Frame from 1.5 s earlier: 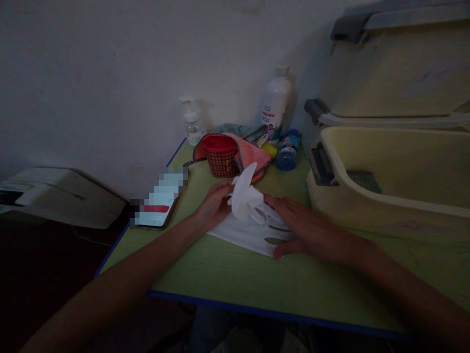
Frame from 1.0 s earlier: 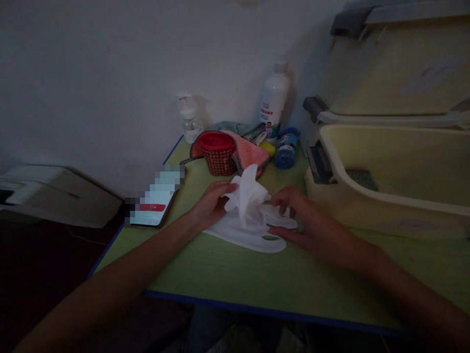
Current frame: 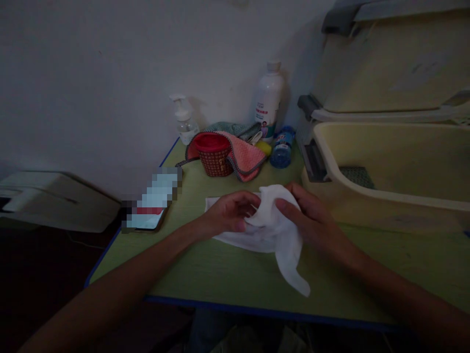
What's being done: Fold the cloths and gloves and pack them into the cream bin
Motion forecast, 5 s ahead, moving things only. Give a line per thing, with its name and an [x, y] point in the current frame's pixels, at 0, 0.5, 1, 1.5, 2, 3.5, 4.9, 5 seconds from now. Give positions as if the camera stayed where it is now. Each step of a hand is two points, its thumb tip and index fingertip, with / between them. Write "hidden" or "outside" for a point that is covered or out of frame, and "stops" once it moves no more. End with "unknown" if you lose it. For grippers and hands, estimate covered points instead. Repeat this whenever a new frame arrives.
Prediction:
white cotton glove: [279, 222] [248, 206] [246, 196] [251, 205] [245, 218] [239, 219] stops
left hand: [246, 221]/[260, 204] [224, 180]/[227, 174] [214, 172]/[224, 165] [226, 194]/[229, 160] [226, 212]/[231, 191] [210, 202]/[215, 203] [217, 197]/[216, 198] [217, 195]/[213, 197]
right hand: [274, 196]/[284, 206] [270, 220]/[271, 188] [276, 216]/[268, 177] [275, 207]/[267, 184] [274, 241]/[253, 199] [269, 224]/[257, 214] [273, 207]/[266, 203] [273, 204]/[268, 204]

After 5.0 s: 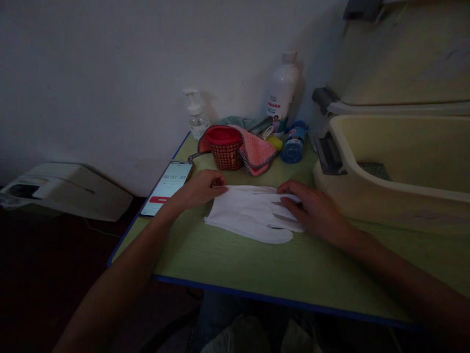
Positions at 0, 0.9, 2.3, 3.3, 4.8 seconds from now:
white cotton glove: [249, 211] [248, 213] [262, 211] [260, 206] [258, 207]
left hand: [227, 188]/[224, 190] [227, 188]/[231, 183] [265, 218]/[260, 189] [257, 211]/[254, 183] [256, 212]/[251, 185]
right hand: [284, 198]/[278, 197] [285, 205]/[279, 206] [279, 202]/[273, 200] [303, 197]/[279, 190] [294, 214]/[286, 217]

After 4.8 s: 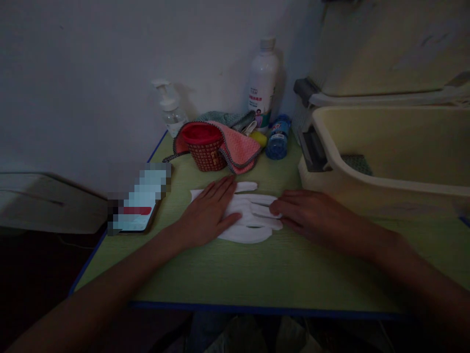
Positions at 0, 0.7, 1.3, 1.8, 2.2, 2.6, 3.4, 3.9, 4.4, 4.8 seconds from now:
white cotton glove: [244, 209] [244, 209] [244, 210] [243, 210] [243, 210] [244, 211] [243, 211] [248, 212] [249, 220] [243, 212]
right hand: [282, 214]/[273, 217] [285, 215]/[273, 217] [289, 228]/[281, 231] [280, 235]/[272, 237] [271, 227]/[274, 232] [270, 234]/[267, 235] [278, 250]/[283, 251] [270, 222]/[268, 223] [266, 216]/[260, 214] [269, 208]/[251, 199]

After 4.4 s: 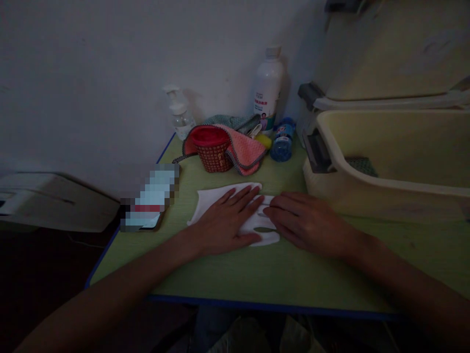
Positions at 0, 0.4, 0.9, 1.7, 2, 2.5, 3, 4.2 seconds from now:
white cotton glove: [254, 220] [248, 212] [229, 220] [249, 233] [249, 236] [249, 237] [245, 237] [249, 235]
left hand: [260, 238]/[264, 198] [249, 230]/[253, 188] [228, 234]/[232, 196] [235, 201]/[232, 201] [233, 210]/[232, 205] [230, 212]/[232, 211] [231, 210]/[235, 212] [226, 210]/[234, 214]
right hand: [271, 216]/[265, 214] [274, 209]/[256, 199] [235, 227]/[230, 196] [263, 203]/[254, 200] [248, 205]/[242, 198] [252, 204]/[245, 202] [256, 215]/[250, 215] [274, 220]/[270, 223]

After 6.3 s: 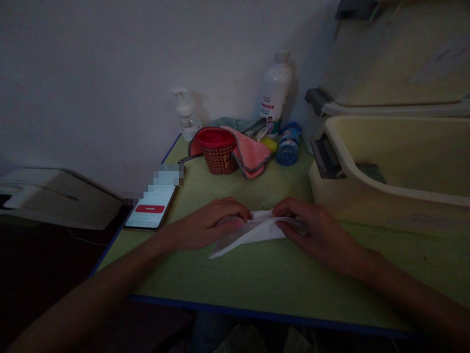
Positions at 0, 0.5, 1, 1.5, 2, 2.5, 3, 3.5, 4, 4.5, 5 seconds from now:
white cotton glove: [257, 228] [255, 226] [256, 222] [254, 222] [254, 222] [254, 222] [269, 222] [277, 226] [275, 225] [279, 222] [289, 216]
left hand: [244, 222]/[250, 227] [232, 234]/[225, 244] [235, 218]/[237, 210] [233, 219]/[241, 200] [232, 218]/[240, 195] [232, 211]/[239, 197] [258, 234]/[269, 218] [257, 233]/[277, 222] [257, 257]/[274, 221] [258, 256]/[275, 228] [258, 257]/[261, 232]
right hand: [281, 220]/[273, 219] [281, 216]/[277, 217] [279, 211]/[280, 209] [277, 212]/[277, 212] [277, 212]/[276, 214] [277, 213]/[277, 215] [276, 213]/[274, 215] [276, 212]/[274, 213] [280, 212]/[280, 208] [288, 211]/[269, 207] [247, 277]/[249, 215]

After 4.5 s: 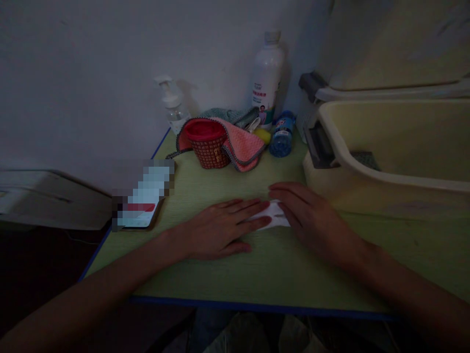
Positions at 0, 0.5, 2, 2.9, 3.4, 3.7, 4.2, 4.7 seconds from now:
white cotton glove: [273, 215] [284, 208] [256, 233] [258, 234] [257, 239] [257, 241] [269, 239] [270, 241]
left hand: [252, 249]/[270, 221] [252, 250]/[256, 225] [233, 235]/[257, 230] [235, 221]/[248, 220] [232, 219]/[242, 228] [233, 217]/[239, 226] [233, 223]/[253, 224] [235, 225]/[255, 223]
right hand: [281, 203]/[263, 200] [242, 270]/[243, 209] [270, 218]/[248, 197] [280, 236]/[270, 238] [260, 234]/[242, 227] [256, 228]/[255, 232] [296, 225]/[292, 232] [279, 233]/[263, 215]

